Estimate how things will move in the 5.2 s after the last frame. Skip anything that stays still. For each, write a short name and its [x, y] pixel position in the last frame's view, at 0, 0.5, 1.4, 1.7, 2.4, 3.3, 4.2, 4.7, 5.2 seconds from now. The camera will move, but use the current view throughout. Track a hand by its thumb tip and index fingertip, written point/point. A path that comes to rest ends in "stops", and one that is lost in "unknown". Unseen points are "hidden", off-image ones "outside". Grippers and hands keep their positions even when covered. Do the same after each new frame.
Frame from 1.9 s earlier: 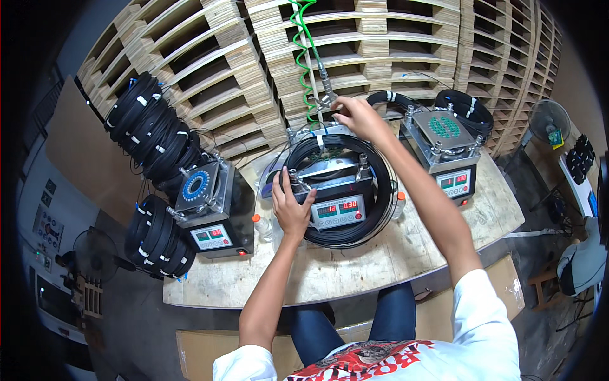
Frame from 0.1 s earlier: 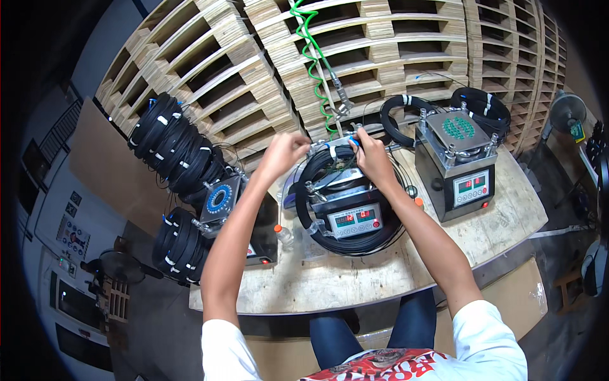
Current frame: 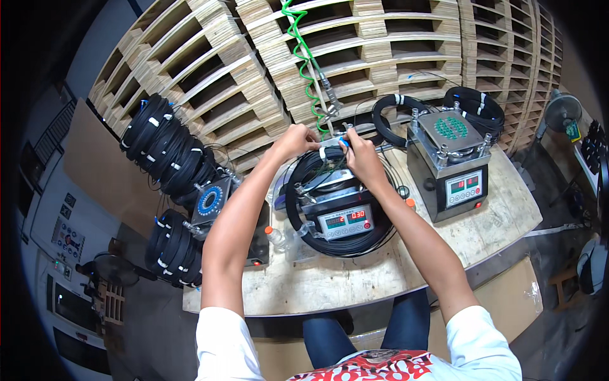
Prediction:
coil of black cable with blue connectors: [340, 199] [342, 198] [333, 209] [334, 213] [340, 206] [332, 246] [360, 297] stops
square metal fixture plate with green ring: [329, 170] [329, 170] [329, 170] [329, 170] [329, 170] [329, 170] [329, 170] [321, 165] [308, 140]
left hand: [315, 145]/[316, 140] [317, 148]/[318, 145] [290, 185]/[286, 184] [292, 191]/[291, 189] [283, 213]/[281, 201] [291, 240]/[273, 219] [320, 299]/[307, 277] [303, 171]/[302, 172] [307, 162]/[303, 158]
right hand: [342, 143]/[347, 140] [347, 143]/[349, 138] [347, 179]/[337, 168] [356, 192]/[345, 181] [390, 158]/[383, 148] [395, 203]/[398, 180] [401, 256]/[403, 239] [361, 147]/[364, 152] [329, 116]/[331, 125]

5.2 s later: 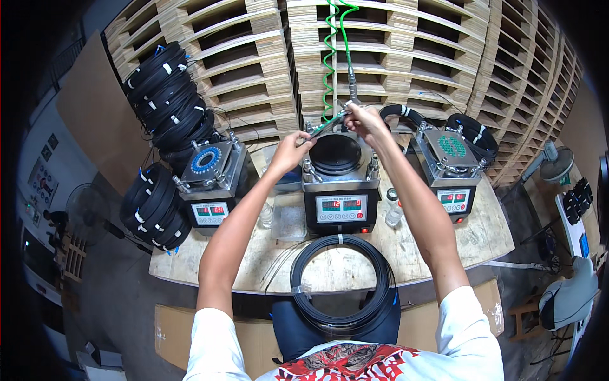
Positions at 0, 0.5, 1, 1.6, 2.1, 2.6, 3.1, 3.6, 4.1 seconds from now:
square metal fixture plate with green ring: [329, 123] [304, 119] [304, 117] [308, 116] [301, 120] stops
metal spray gun on green hose: [353, 96] [353, 96] [353, 96] [351, 100] [366, 134] [366, 140] [354, 143] [338, 135] [363, 132]
left hand: [317, 145]/[312, 141] [299, 144]/[296, 151] [297, 143]/[293, 140] [298, 145]/[301, 133] [301, 143]/[296, 132] [299, 143]/[294, 135] stops
right hand: [349, 109]/[348, 117] [343, 115]/[340, 112] [370, 107]/[367, 106] [340, 94]/[348, 94] [361, 130]/[355, 122] [362, 137]/[356, 128] [350, 141]/[344, 130] [333, 134]/[328, 126] [356, 129]/[354, 119]

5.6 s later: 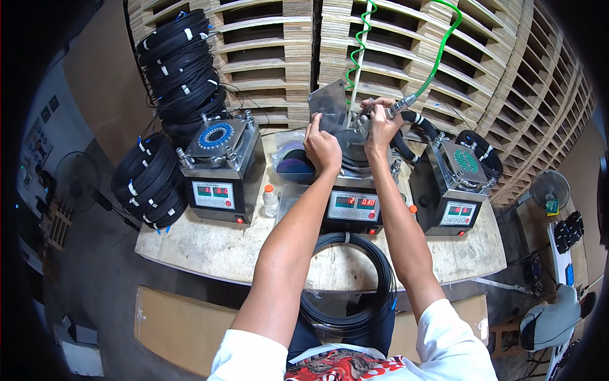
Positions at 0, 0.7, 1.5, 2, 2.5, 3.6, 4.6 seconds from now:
metal spray gun on green hose: [383, 114] [436, 137] [439, 134] [404, 135] [384, 135] [438, 139] [400, 96]
round black polishing pad: [353, 148] [353, 148] [365, 138] [351, 115] [349, 112] [360, 147] [360, 149]
left hand: [321, 132]/[321, 116] [333, 128]/[329, 117] [349, 155]/[366, 150] [339, 132]/[350, 112] [337, 129]/[346, 108] [365, 160]/[368, 152] [343, 126]/[341, 116]
right hand: [378, 105]/[376, 102] [418, 128]/[414, 123] [412, 123]/[408, 117] [383, 129]/[379, 125] [367, 129]/[365, 122] [418, 130]/[416, 119] [385, 88]/[395, 89]

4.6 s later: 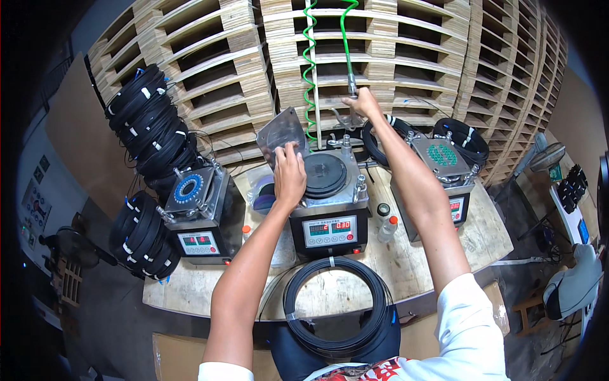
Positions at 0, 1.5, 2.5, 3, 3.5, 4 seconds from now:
metal spray gun on green hose: [354, 107] [331, 115] stops
small clear bottle with orange cap: [388, 229] [393, 225] [302, 169] [331, 150] [334, 161] [395, 213]
left hand: [301, 154]/[297, 145] [277, 160]/[272, 154] [280, 164]/[274, 159] [281, 163]/[276, 158] [278, 165]/[272, 158] [280, 163]/[271, 156]
right hand: [342, 100]/[354, 98] [385, 226]/[395, 215] [313, 153]/[304, 154] [343, 137]/[336, 138] [352, 160]/[339, 145] [387, 217]/[399, 204]

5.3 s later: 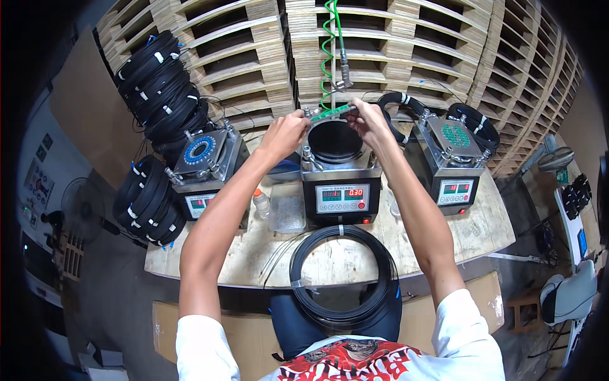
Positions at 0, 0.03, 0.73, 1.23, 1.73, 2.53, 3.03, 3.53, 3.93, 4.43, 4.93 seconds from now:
coil of black cable with blue connectors: [341, 274] [341, 274] [341, 274] [341, 274] [341, 274] [341, 274] [341, 274] [341, 274] [337, 275] [346, 270] [281, 274]
square metal fixture plate with green ring: [331, 112] [334, 114] [336, 122] [339, 133] stops
left hand: [306, 133]/[306, 126] [308, 132]/[308, 123] [309, 125]/[303, 114] [312, 142]/[308, 129] [315, 166]/[308, 122] [329, 118]/[327, 99] [304, 129]/[306, 111] [280, 243]/[280, 238] [282, 246]/[284, 245] [311, 255]/[298, 244] [244, 259]/[229, 244]
right hand: [346, 96]/[345, 106] [350, 100]/[349, 107] [360, 127]/[364, 115] [362, 137]/[365, 127] [376, 166]/[364, 126] [355, 119]/[345, 104] [374, 126]/[366, 110] [386, 234]/[381, 233] [380, 239]/[378, 239] [373, 244]/[382, 232] [328, 238]/[328, 214]

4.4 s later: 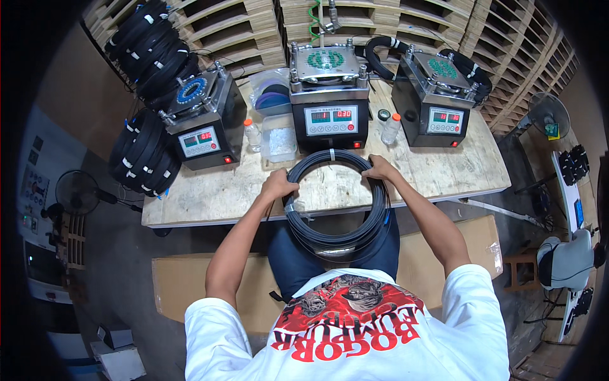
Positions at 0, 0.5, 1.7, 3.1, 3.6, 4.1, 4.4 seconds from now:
coil of black cable with blue connectors: [335, 198] [268, 191] [184, 123] [146, 140] [152, 137] [153, 132] [182, 129]
left hand: [299, 186]/[286, 178] [232, 189]/[218, 176] [159, 139]/[160, 135] [174, 152]/[182, 144] [152, 145]/[164, 145] [135, 107]/[138, 109] [159, 73]/[163, 74]
right hand: [362, 175]/[370, 164] [313, 158]/[313, 136] [220, 99]/[226, 92] [186, 136]/[183, 130] [200, 158]/[196, 143] [242, 78]/[249, 76] [250, 49]/[253, 42]

